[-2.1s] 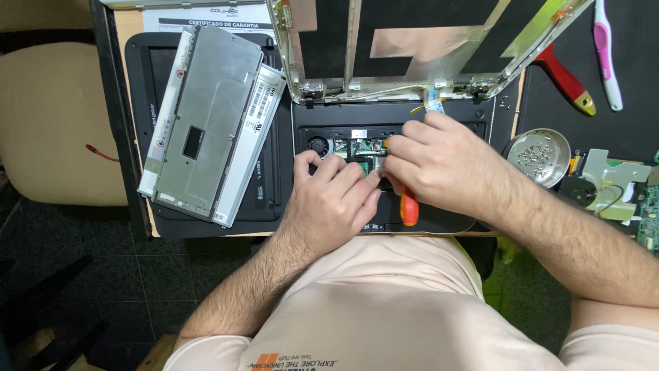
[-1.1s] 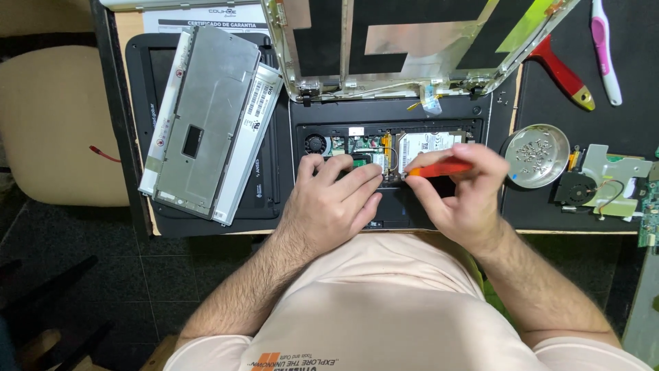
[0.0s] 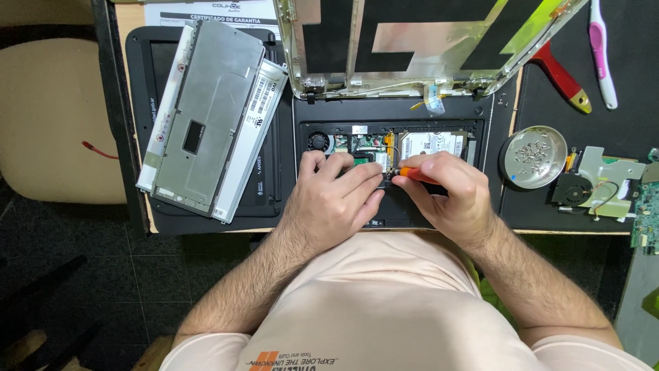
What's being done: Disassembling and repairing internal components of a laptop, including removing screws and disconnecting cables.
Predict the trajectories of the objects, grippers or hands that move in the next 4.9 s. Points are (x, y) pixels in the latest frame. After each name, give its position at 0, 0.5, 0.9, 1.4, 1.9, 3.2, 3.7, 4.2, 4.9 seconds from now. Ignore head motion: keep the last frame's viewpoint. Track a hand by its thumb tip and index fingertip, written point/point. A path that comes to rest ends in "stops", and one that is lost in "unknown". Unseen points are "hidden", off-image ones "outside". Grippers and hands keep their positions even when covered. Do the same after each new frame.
red and orange screwdriver: (414, 173) (412, 174) (406, 173) (411, 186) (416, 186) (434, 167) (490, 167) (595, 165) (570, 94)
small wireless card with white label: (381, 161) (381, 161) (381, 161) (381, 161) (381, 161) (383, 165) (383, 166) (368, 156) (362, 178)
left hand: (382, 186)/(379, 177) (375, 177)/(364, 185) (381, 181)/(372, 172) (383, 183)/(381, 170) (383, 183)/(381, 170) (385, 172)/(386, 152) (386, 171)/(385, 152) (375, 166)/(366, 139) (364, 185)/(360, 165)
right hand: (399, 175)/(424, 161) (400, 176)/(418, 165) (418, 177)/(414, 167) (419, 191)/(398, 176) (425, 194)/(411, 157) (472, 167)/(436, 156) (550, 166)/(516, 157) (579, 164)/(608, 148) (526, 102)/(569, 91)

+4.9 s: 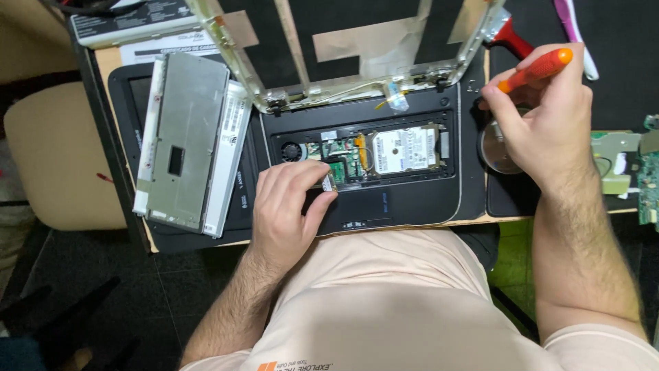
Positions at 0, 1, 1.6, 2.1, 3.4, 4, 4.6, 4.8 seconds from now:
red and orange screwdriver: (530, 73) (568, 78) (462, 192) (567, 31) (402, 159) (398, 168) (392, 170) (400, 168)
small wireless card with white label: (328, 182) (326, 187) (397, 203) (509, 82) stops
left hand: (331, 190)/(325, 171) (329, 195)/(323, 172) (394, 214)/(389, 184) (338, 193)/(326, 206) (343, 198)/(332, 187) stops
right hand: (490, 86)/(527, 70) (531, 80)/(529, 79) (400, 201)/(441, 207) (515, 74)/(561, 54) (381, 160)/(404, 148) (377, 166)/(396, 161) (374, 170)/(392, 165) (377, 167)/(400, 164)

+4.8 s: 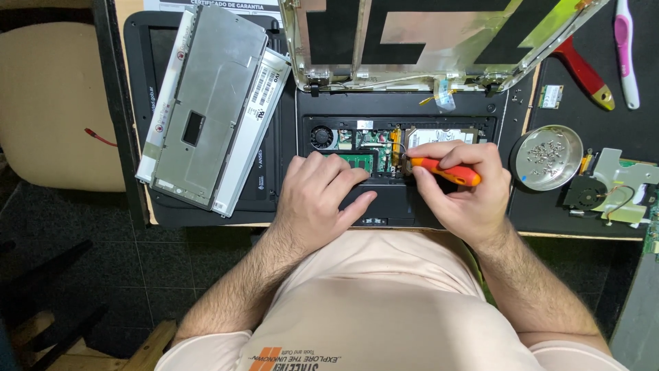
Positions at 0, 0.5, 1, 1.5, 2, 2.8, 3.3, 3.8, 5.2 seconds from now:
red and orange screwdriver: (443, 170) (443, 170) (443, 170) (441, 173) (438, 173) (510, 168) (532, 237) (518, 257) (502, 281)
left hand: (374, 194)/(367, 175) (387, 202)/(382, 163) (395, 202)/(385, 165) (394, 202)/(385, 166) (394, 200)/(385, 165) (370, 189)/(357, 190) (362, 226)/(349, 200) (376, 230)/(365, 196) (350, 231)/(314, 201)
right hand: (416, 165)/(444, 166) (417, 166)/(445, 166) (417, 166)/(444, 166) (416, 168)/(443, 170) (412, 171)/(438, 167) (488, 167)/(537, 147) (503, 237)/(530, 227) (481, 245)/(512, 246) (456, 270)/(478, 273)

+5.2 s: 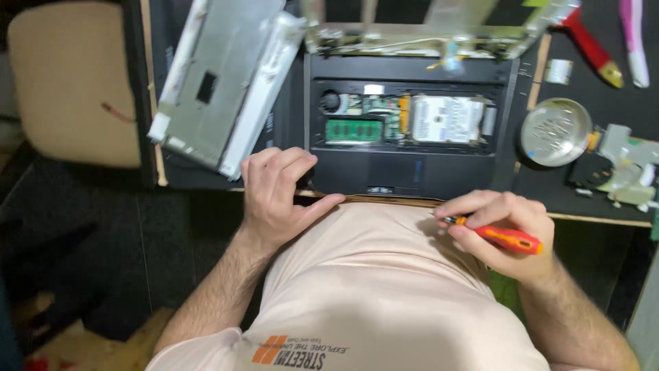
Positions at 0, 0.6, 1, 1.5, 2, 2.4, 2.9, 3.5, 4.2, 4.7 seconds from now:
red and orange screwdriver: (496, 235) (327, 154) (291, 191) (320, 147) (300, 176) (301, 140) (307, 136) (259, 129) (310, 107) (271, 97)
black laptop palm rest cover: (405, 161) (405, 161) (405, 161) (405, 161) (405, 161) (405, 161) (405, 161) (405, 161) (378, 158) (377, 159)
left hand: (346, 193)/(311, 160) (315, 197)/(294, 170) (318, 191)/(292, 178) (314, 190)/(292, 169) (315, 191)/(290, 173) (314, 191)/(290, 172) (317, 195)/(290, 172) (322, 194)/(292, 172) (336, 196)/(297, 156) (334, 199)/(295, 153)
right hand: (451, 228)/(472, 229) (314, 171)/(317, 157) (284, 190)/(286, 178) (308, 163)/(306, 140) (290, 174)/(291, 167) (296, 159)/(292, 134) (300, 158)/(299, 130) (272, 150)/(266, 129) (310, 127)/(304, 98) (277, 122)/(277, 92)

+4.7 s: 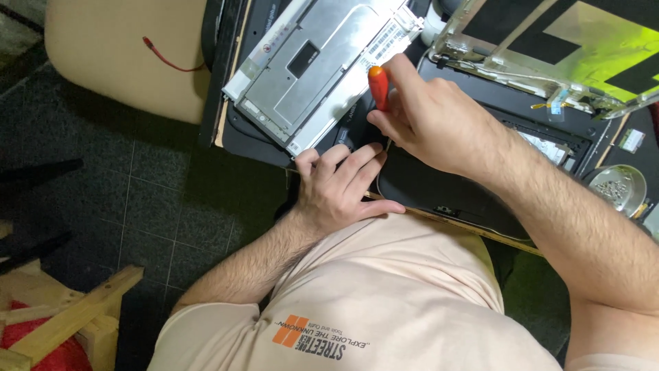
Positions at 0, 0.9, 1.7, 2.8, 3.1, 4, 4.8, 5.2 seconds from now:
red and orange screwdriver: (380, 93) (517, 224) (530, 237) (607, 266) (607, 265) (604, 265) (601, 251) (602, 267)
black laptop palm rest cover: (468, 185) (495, 189) (486, 192) (488, 194) (488, 194) (488, 194) (501, 194) (483, 192)
left hand: (409, 211)/(378, 154) (407, 214)/(385, 160) (453, 228)/(471, 170) (517, 243)/(541, 197) (518, 243)/(541, 198) (522, 242)/(542, 199) (539, 241)/(542, 224) (483, 231)/(485, 188)
right hand: (374, 119)/(389, 90) (489, 230)/(535, 216) (493, 243)/(526, 218) (584, 242)/(607, 256) (585, 240)/(608, 255) (572, 237)/(604, 257) (575, 232)/(596, 240) (564, 242)/(594, 259)

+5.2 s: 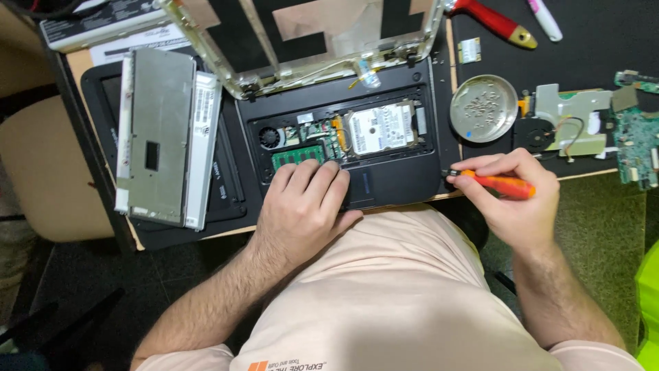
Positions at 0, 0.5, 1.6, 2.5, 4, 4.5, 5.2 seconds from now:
red and orange screwdriver: (494, 183) (496, 178) (512, 191) (397, 118) (443, 183) (440, 192) (457, 182)
left hand: (368, 209)/(342, 174) (361, 208)/(341, 182) (358, 210)/(331, 185) (354, 213)/(330, 184) (358, 218)/(330, 187) (355, 214)/(326, 193) (356, 210)/(326, 193)
right hand: (455, 176)/(482, 180) (461, 176)/(475, 173) (484, 180)/(486, 165) (380, 75)/(377, 79) (399, 231)/(423, 182) (398, 219)/(431, 206) (411, 175)/(438, 165)

